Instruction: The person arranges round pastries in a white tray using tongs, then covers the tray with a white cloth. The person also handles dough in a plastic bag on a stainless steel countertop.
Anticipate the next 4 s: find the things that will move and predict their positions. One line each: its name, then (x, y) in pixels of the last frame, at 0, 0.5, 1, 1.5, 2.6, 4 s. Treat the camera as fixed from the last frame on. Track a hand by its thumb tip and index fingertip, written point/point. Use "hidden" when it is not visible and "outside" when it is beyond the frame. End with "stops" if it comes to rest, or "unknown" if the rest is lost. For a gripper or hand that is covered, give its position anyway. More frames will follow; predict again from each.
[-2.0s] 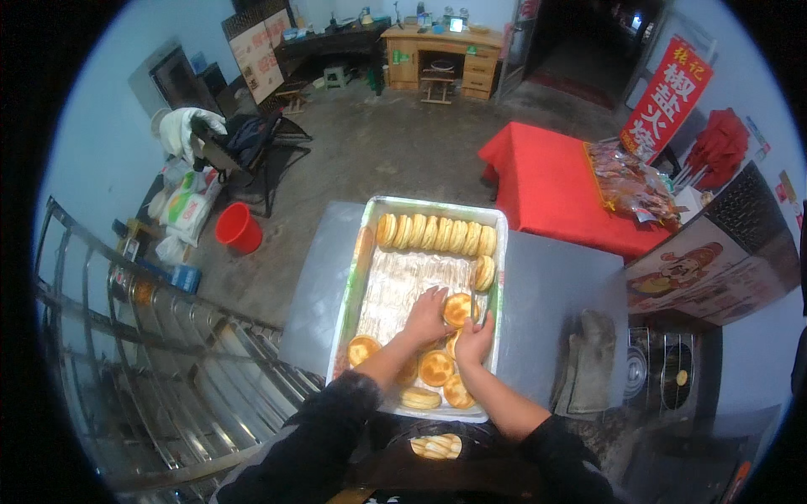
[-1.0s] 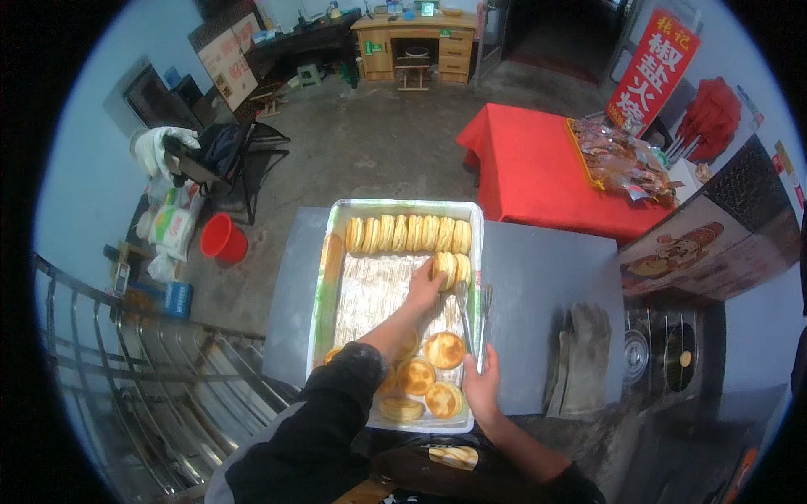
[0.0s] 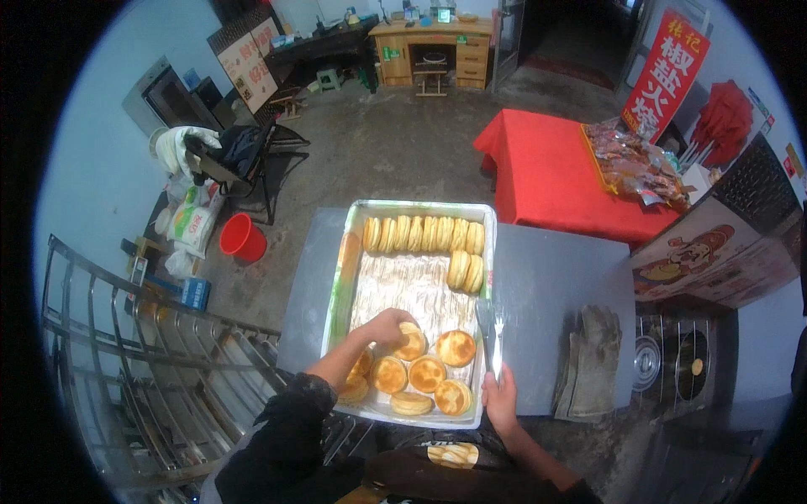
metal tongs: (492, 338) (494, 339) (497, 335) (495, 336) (496, 332) (384, 346)
round golden pastry: (409, 340) (443, 265) stops
round golden pastry: (455, 348) (455, 348) (455, 348) (456, 345) (431, 269) (433, 267)
left hand: (407, 342)/(414, 326) (432, 268)/(438, 251) (436, 291)/(428, 279) (444, 347)/(456, 333) (426, 281)/(416, 266) (335, 376)/(332, 381)
right hand: (487, 375)/(496, 362) (487, 375)/(495, 362) (491, 372)/(498, 361) (492, 373)/(498, 361) (491, 371)/(498, 359) (407, 342)/(419, 341)

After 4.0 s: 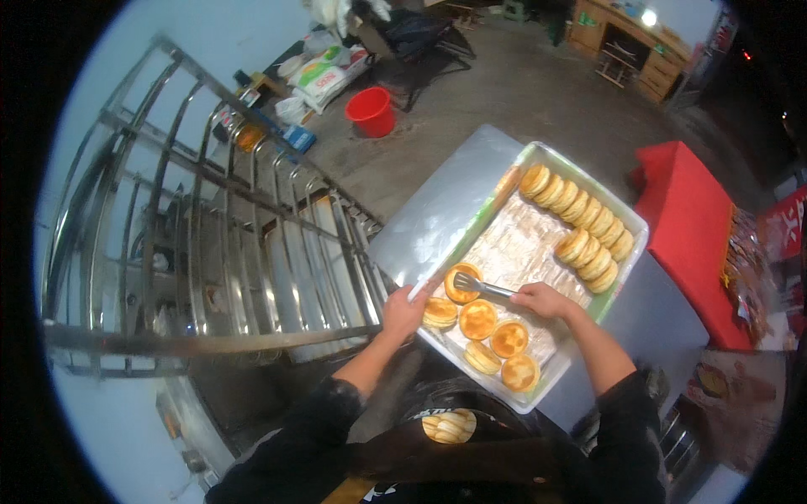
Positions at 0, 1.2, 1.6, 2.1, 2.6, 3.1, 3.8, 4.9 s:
metal tongs: (487, 289) (526, 317) (525, 302) (540, 303) (527, 323) (535, 320) (537, 328) (535, 339)
round golden pastry: (463, 283) (557, 236) stops
round golden pastry: (439, 314) (450, 314) (452, 297) (530, 228) (542, 229) stops
round golden pastry: (478, 319) (478, 319) (478, 319) (478, 319) (478, 319) (481, 297) (535, 221) (531, 221)
left hand: (425, 292)/(416, 293) (448, 330)/(451, 308) (455, 300)/(444, 293) (536, 232)/(526, 219) (504, 270)/(501, 255) (469, 294)/(482, 286) (527, 231)/(527, 220) (489, 338)/(501, 324)
right hand: (513, 299)/(519, 303) (545, 339)/(550, 343) (546, 324)/(548, 333) (540, 334)/(531, 343) (539, 351)/(541, 357) (551, 344)/(552, 355) (546, 355)/(548, 362) (555, 349)/(565, 338)

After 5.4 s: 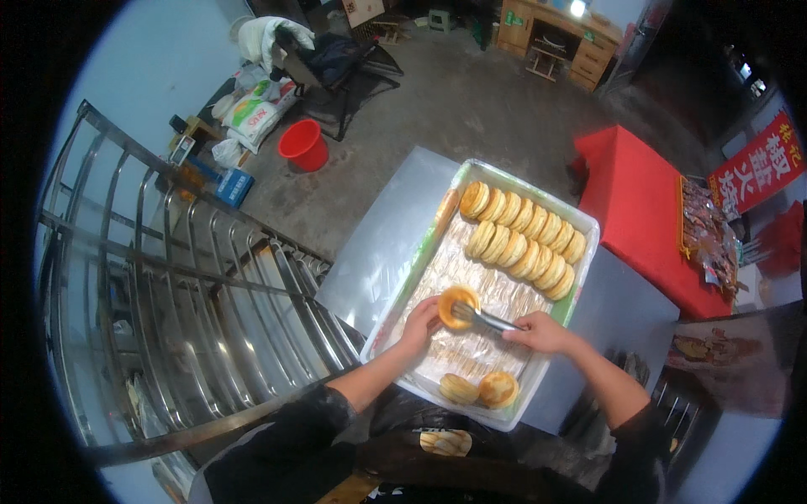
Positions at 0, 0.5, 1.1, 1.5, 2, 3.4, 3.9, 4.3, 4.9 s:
metal tongs: (485, 320) (500, 220) (508, 215) (489, 211) (488, 209) (532, 246) (527, 246) (534, 243) (533, 237)
round golden pastry: (458, 307) (484, 197) (496, 193) (477, 190) (478, 193) (469, 192) stops
left hand: (436, 306)/(442, 297) (470, 204)/(468, 200) (480, 203)/(485, 202) (482, 218)/(483, 211) (467, 199)/(479, 205) (459, 197)/(473, 206) (456, 204)/(466, 215) (451, 213)/(460, 222) (460, 260)/(457, 250)
right hand: (505, 336)/(513, 337) (508, 241)/(516, 263) (518, 237)/(525, 261) (491, 229)/(501, 244) (480, 233)/(488, 236) (522, 272)/(534, 271) (514, 271)/(534, 267) (522, 268)/(535, 269) (520, 257)/(535, 260)

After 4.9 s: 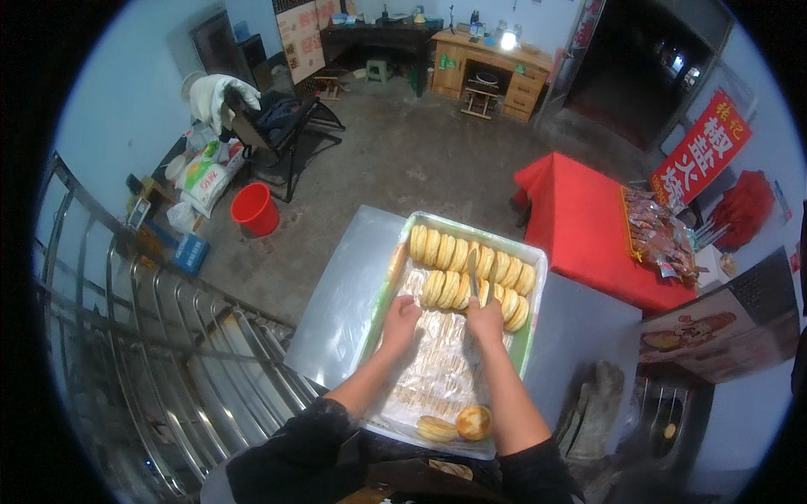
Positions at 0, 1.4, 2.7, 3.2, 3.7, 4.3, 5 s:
metal tongs: (483, 277) (475, 290) (442, 283) (443, 286) (503, 296) (503, 398) (517, 391)
round golden pastry: (438, 428) (438, 428) (438, 428) (438, 428) (438, 428) (438, 428) (453, 394)
left hand: (417, 309)/(413, 300) (425, 265)/(411, 258) (421, 269)/(406, 258) (415, 266)/(411, 262) (410, 248)/(418, 252) (418, 389)/(416, 375) (454, 404)/(444, 376)
right hand: (473, 298)/(488, 298) (465, 296)/(483, 300) (435, 288)/(445, 288) (432, 292)/(458, 292) (491, 318)/(510, 313) (526, 426)/(521, 415) (533, 417)/(533, 413)

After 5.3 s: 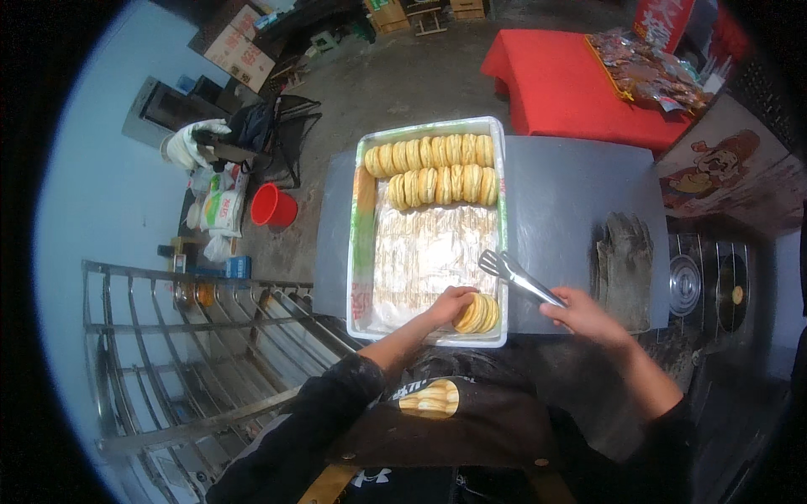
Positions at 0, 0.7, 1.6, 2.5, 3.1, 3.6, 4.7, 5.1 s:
metal tongs: (520, 278) (521, 274) (472, 259) (467, 267) (467, 223) (465, 224) (462, 218) (462, 240)
round golden pastry: (470, 312) (465, 319) (374, 196) stops
round golden pastry: (485, 314) (483, 312) (388, 201) (386, 191) stops
left hand: (474, 298)/(480, 292) (464, 322)/(482, 299) (387, 199)/(395, 195) (405, 213)/(403, 223) (418, 236)/(421, 240) (409, 255)/(412, 258) (416, 222)/(428, 226) (420, 197)/(437, 203)
right hand: (542, 308)/(544, 302) (543, 307)/(542, 305) (485, 292)/(491, 289) (479, 297)/(485, 295) (466, 252)/(488, 235) (459, 253)/(484, 240) (453, 242)/(476, 230) (452, 270)/(477, 260)

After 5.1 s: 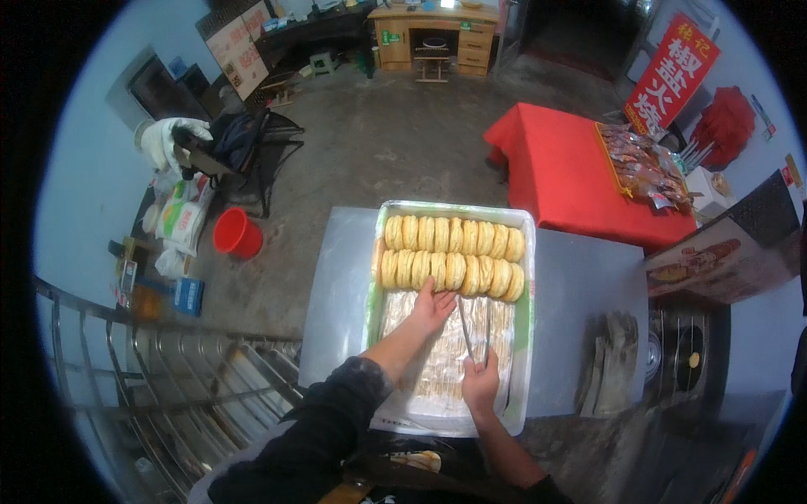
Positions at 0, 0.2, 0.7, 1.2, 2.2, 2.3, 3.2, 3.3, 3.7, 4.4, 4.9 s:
metal tongs: (477, 330) (501, 340) (501, 331) (498, 329) (499, 321) (499, 321) (502, 320) (502, 319) (509, 325) (486, 286) (491, 289)
left hand: (430, 276)/(442, 281) (428, 277)/(441, 284) (481, 318)/(492, 326) (496, 325)/(499, 328) (497, 311)/(501, 314) (497, 311)/(501, 314) (438, 331)/(432, 325) (427, 302)/(434, 310) (414, 265)/(447, 264) (379, 271)/(390, 270) (385, 271)/(391, 272)
right hand: (467, 361)/(489, 350) (485, 366)/(505, 358) (502, 355)/(507, 347) (505, 355)/(511, 345) (496, 339)/(512, 329) (493, 339)/(511, 326) (492, 339)/(519, 323) (492, 344)/(518, 329) (497, 349)/(524, 330) (482, 318)/(491, 315) (485, 323)/(494, 320)

